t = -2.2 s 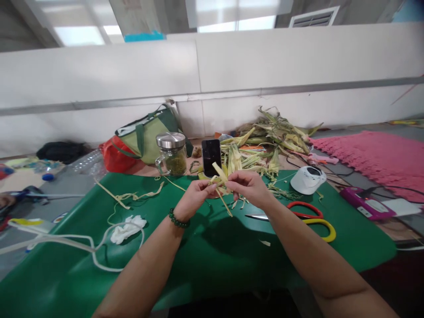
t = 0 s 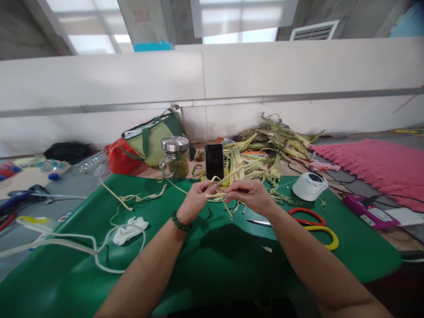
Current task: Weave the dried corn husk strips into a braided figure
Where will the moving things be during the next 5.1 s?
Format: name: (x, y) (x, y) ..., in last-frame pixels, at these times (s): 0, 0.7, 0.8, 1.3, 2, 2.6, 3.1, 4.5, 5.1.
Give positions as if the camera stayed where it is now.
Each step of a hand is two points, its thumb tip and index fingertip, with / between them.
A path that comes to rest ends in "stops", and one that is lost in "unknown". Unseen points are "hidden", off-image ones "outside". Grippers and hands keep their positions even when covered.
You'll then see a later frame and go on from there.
partly woven corn husk strips: (219, 185) (218, 184) (219, 185) (225, 195) (231, 206) (220, 187) (222, 190) (203, 179) (218, 192)
left hand: (223, 185)/(223, 190) (224, 187)/(225, 192) (226, 189)/(227, 195) (228, 201)/(233, 208) (239, 223)/(241, 225) (227, 191)/(228, 192) (229, 195)/(229, 197) (209, 175)/(211, 174) (232, 195)/(231, 200)
right hand: (226, 195)/(226, 195) (226, 186)/(230, 194) (224, 186)/(227, 192) (225, 192)/(230, 197) (225, 183)/(227, 189) (228, 184)/(232, 194) (227, 181)/(231, 188) (207, 214)/(213, 223) (222, 190)/(226, 191)

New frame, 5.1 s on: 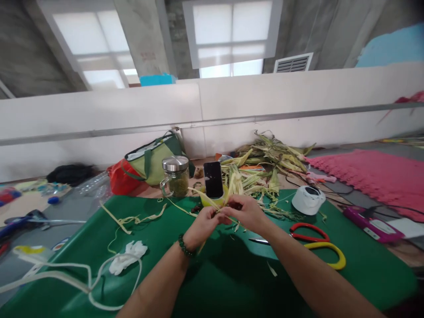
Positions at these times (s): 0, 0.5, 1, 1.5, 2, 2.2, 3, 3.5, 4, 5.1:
left hand: (232, 213)/(231, 217) (228, 218)/(229, 216) (226, 203)/(230, 216) (226, 202)/(229, 209) (225, 204)/(229, 214) (227, 205)/(227, 216) (225, 205)/(229, 217) (226, 214)/(227, 218) (226, 218)/(228, 218) (223, 219)/(226, 215)

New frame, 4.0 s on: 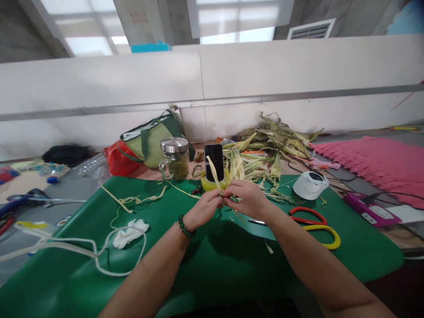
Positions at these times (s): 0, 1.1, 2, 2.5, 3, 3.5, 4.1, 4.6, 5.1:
partly woven corn husk strips: (221, 192) (222, 192) (225, 194) (223, 190) (215, 186) (213, 185) (210, 183) stops
left hand: (226, 200)/(228, 201) (223, 201)/(226, 198) (228, 194)/(232, 199) (229, 191)/(231, 197) (221, 183)/(221, 185) (219, 181)/(220, 184) (217, 181)/(216, 179) (211, 175)/(217, 180) (216, 180)/(214, 181)
right hand: (225, 197)/(225, 199) (228, 195)/(227, 199) (229, 183)/(236, 190) (226, 184)/(230, 191) (221, 194)/(229, 205) (230, 178)/(232, 189) (213, 202)/(225, 212) (213, 204)/(226, 215) (214, 206)/(225, 217)

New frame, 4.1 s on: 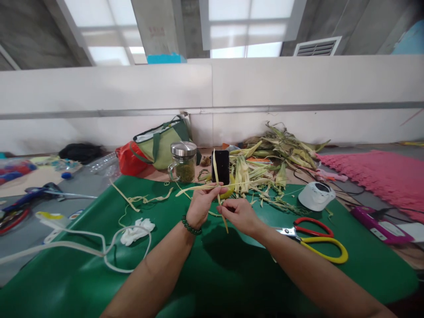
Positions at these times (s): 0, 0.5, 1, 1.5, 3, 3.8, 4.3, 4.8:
partly woven corn husk strips: (217, 187) (217, 186) (217, 187) (221, 188) (230, 197) (228, 195) stops
left hand: (224, 185)/(223, 184) (219, 179)/(224, 185) (223, 184)/(221, 185) (225, 185)/(227, 188) (236, 199)/(235, 205) (235, 201)/(234, 198) (234, 201)/(233, 196) (236, 198)/(234, 200)
right hand: (219, 206)/(231, 216) (219, 207)/(231, 219) (220, 209)/(230, 222) (230, 184)/(231, 196) (232, 190)/(237, 200) (233, 186)/(235, 195) (232, 189)/(233, 194) (231, 189)/(233, 195)

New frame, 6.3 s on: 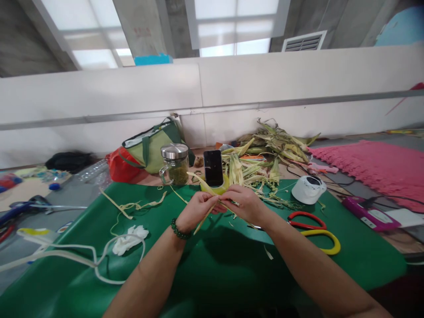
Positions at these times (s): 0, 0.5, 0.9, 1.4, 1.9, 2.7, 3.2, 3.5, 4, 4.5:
partly woven corn husk strips: (217, 198) (215, 185) (220, 187) (216, 188) (217, 189) (223, 199) (222, 204) (224, 204) (228, 207) (229, 206)
left hand: (226, 197)/(228, 204) (216, 186)/(221, 184) (224, 190)/(225, 192) (220, 186)/(224, 188) (220, 187)/(222, 188) (230, 205)/(227, 205) (231, 206)/(229, 209) (234, 213)/(230, 220) (242, 216)/(237, 220) (241, 213)/(240, 221)
right hand: (223, 200)/(219, 201) (215, 202)/(215, 204) (218, 191)/(219, 193) (217, 193)/(218, 196) (216, 192)/(218, 197) (224, 194)/(230, 199) (229, 186)/(234, 199) (218, 205)/(225, 206) (220, 198)/(231, 209) (222, 193)/(237, 203)

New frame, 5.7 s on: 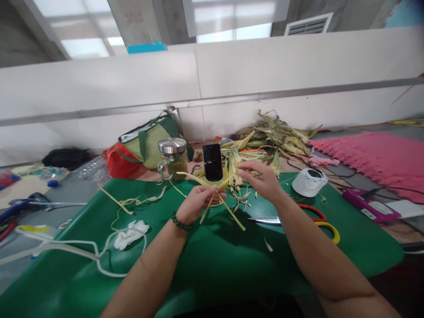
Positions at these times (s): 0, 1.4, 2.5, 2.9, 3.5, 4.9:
partly woven corn husk strips: (217, 189) (212, 185) (220, 197) (225, 201) (226, 201) (226, 195)
left hand: (221, 187)/(225, 192) (218, 184)/(216, 183) (229, 203)/(228, 206) (237, 210)/(235, 216) (232, 209)/(232, 216) (231, 195)/(232, 202)
right hand: (240, 174)/(238, 177) (206, 206)/(214, 218) (225, 191)/(226, 191) (220, 192)/(227, 199) (223, 188)/(229, 194) (225, 182)/(228, 188)

